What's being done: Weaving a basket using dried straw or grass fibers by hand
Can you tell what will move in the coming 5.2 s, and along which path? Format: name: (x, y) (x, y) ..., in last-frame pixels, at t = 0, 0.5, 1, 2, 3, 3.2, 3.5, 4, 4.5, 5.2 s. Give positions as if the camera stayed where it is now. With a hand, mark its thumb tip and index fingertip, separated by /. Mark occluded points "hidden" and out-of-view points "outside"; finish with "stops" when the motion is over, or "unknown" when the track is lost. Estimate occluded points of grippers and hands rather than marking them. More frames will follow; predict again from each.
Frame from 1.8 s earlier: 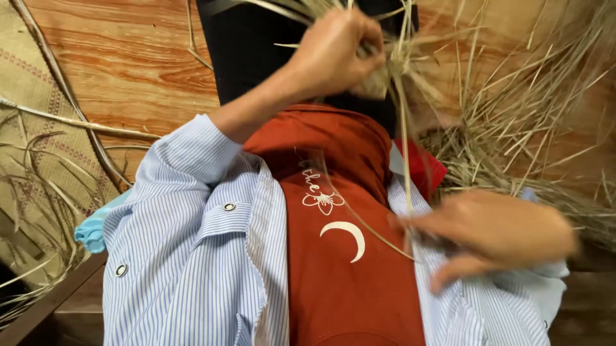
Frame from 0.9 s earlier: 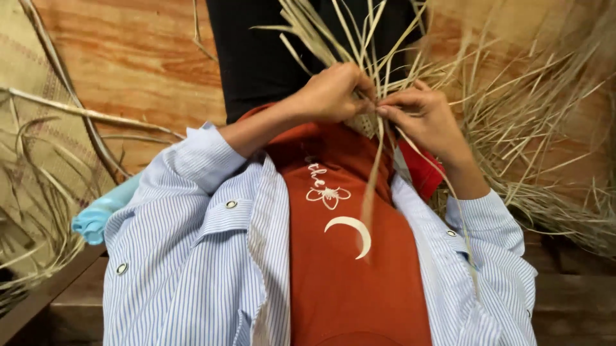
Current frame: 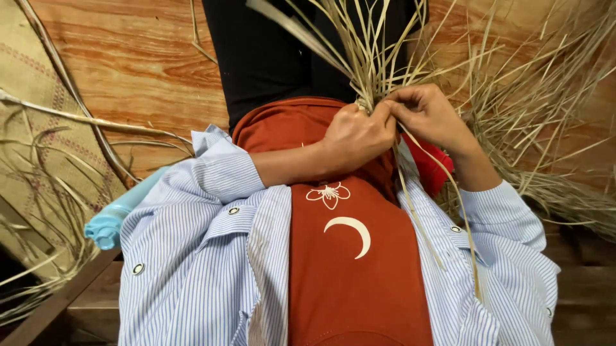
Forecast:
small woven straw basket with loose strands: (370, 108) (368, 113) (379, 109) (370, 119) (374, 123) (374, 123) (373, 122) (376, 120) (366, 119) (372, 122)
left hand: (378, 114)/(381, 117) (399, 205)/(436, 202) (389, 116)/(385, 115) (389, 93)/(372, 99) (371, 104)/(366, 112) (378, 123)/(366, 129) (363, 115)/(370, 105) (365, 132)/(361, 136) (475, 238)/(492, 211) (365, 108)/(362, 109)
right hand: (391, 109)/(382, 112) (383, 106)/(382, 106) (382, 109)/(381, 114) (376, 122)/(372, 119) (373, 118)/(375, 117) (378, 117)/(376, 116) (374, 119)/(377, 120) (383, 118)/(390, 117) (361, 125)/(365, 123) (371, 125)/(379, 121)

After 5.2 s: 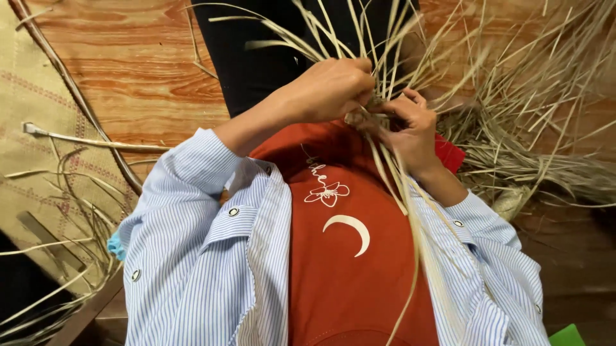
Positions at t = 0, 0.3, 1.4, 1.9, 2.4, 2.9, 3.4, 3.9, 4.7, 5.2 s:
small woven straw basket with loose strands: (364, 115) (360, 114) (359, 117) (360, 118) (364, 118) (374, 113) (372, 119) (384, 116) (381, 124) (376, 117)
left hand: (356, 102)/(352, 103) (360, 103)/(351, 84) (365, 92)/(363, 96) (364, 107)/(357, 105) (369, 100)/(365, 101) (385, 111)/(385, 117) (355, 219)/(360, 241) (392, 128)/(387, 128) (377, 104)/(374, 111) (364, 129)/(365, 132)
right hand: (364, 119)/(371, 114) (366, 119)/(373, 117) (373, 121)/(381, 119) (381, 117)/(389, 120) (379, 118)/(378, 106) (387, 115)/(390, 112) (383, 116)/(393, 117) (380, 118)/(391, 107) (378, 124)/(380, 124) (373, 120)/(378, 113)

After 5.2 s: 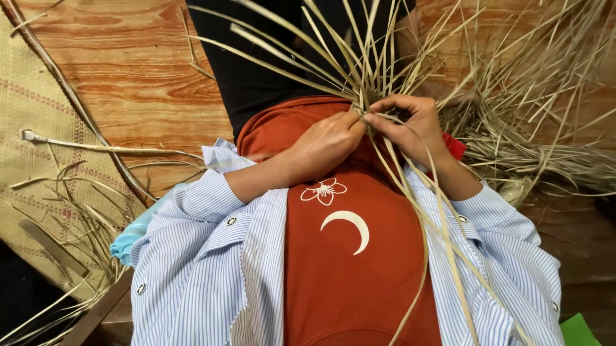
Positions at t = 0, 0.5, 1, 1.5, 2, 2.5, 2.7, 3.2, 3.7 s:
left hand: (354, 127)/(356, 131) (362, 113)/(360, 113) (358, 125)/(357, 117) (362, 127)/(354, 120) (361, 114)/(357, 106) (357, 115)/(348, 68) (357, 122)/(351, 76) (366, 120)/(378, 98) (369, 135)/(396, 123)
right hand: (364, 118)/(368, 111) (358, 120)/(379, 90) (364, 124)/(368, 111) (364, 117)/(367, 116) (364, 116)/(369, 120) (368, 118)/(372, 124) (368, 115)/(374, 116) (366, 112)/(373, 113) (369, 115)/(376, 109)

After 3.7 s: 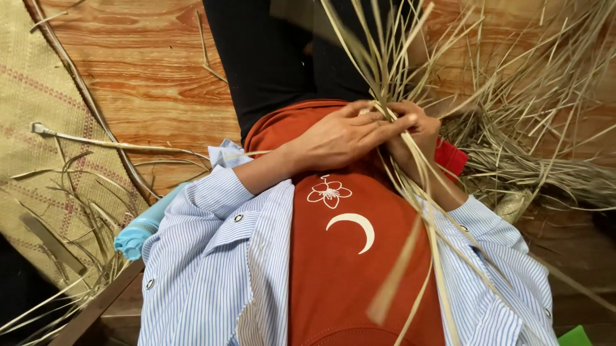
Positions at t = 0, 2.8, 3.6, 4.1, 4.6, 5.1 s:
small woven straw basket with loose strands: (377, 115) (372, 91) (369, 94) (376, 101) stops
left hand: (376, 136)/(403, 125) (367, 75)/(371, 72) (369, 73)/(377, 67) (385, 86)/(386, 79) (372, 84)/(372, 77) (369, 82)/(373, 79)
right hand: (376, 117)/(383, 112) (541, 106)/(559, 32) (376, 88)/(384, 92) (377, 95)/(378, 90) (376, 90)/(375, 83) (375, 91)/(378, 93)

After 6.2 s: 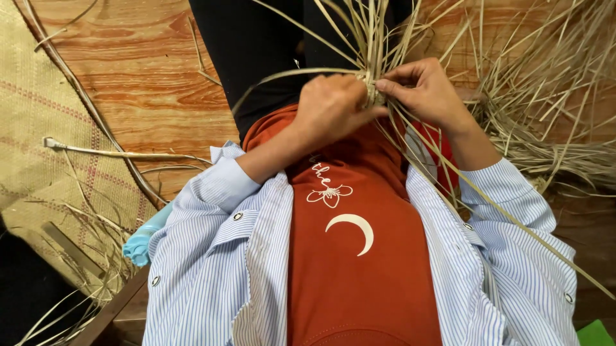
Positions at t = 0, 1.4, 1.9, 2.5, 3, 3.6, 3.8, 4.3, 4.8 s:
left hand: (385, 108)/(354, 102) (358, 104)/(359, 101) (365, 84)/(370, 71) (364, 78)/(368, 74) (360, 88)/(368, 53) (361, 99)/(366, 93) (359, 106)/(365, 96) (358, 98)/(365, 91) (361, 106)/(374, 94)
right hand: (379, 88)/(376, 86) (377, 90)/(376, 89) (374, 94)/(375, 94) (381, 94)/(373, 98) (372, 99)/(372, 95) (372, 100)/(370, 92) (376, 93)/(372, 93) (367, 104)/(367, 91) (379, 105)/(384, 90)

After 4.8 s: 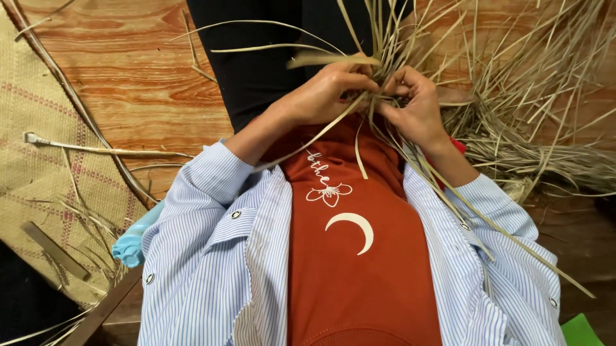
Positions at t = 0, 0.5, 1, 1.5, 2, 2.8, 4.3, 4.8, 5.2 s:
small woven straw basket with loose strands: (371, 100) (371, 100) (366, 102) (371, 99) (366, 109) (382, 111) (380, 111) (386, 112) (386, 111)
left hand: (363, 106)/(376, 94) (370, 93)/(375, 88) (364, 91)/(364, 91) (362, 92)/(367, 91) outside (361, 101)/(362, 100) (369, 90)/(369, 85) (375, 95)/(379, 98) (373, 112)/(385, 112)
right hand: (380, 105)/(386, 90) (379, 97)/(381, 81) (381, 106)/(372, 96) (374, 108)/(381, 71) (376, 123)/(385, 118) (374, 106)/(383, 90) (387, 98)/(388, 90) (390, 101)/(389, 100) (385, 106)/(388, 99)

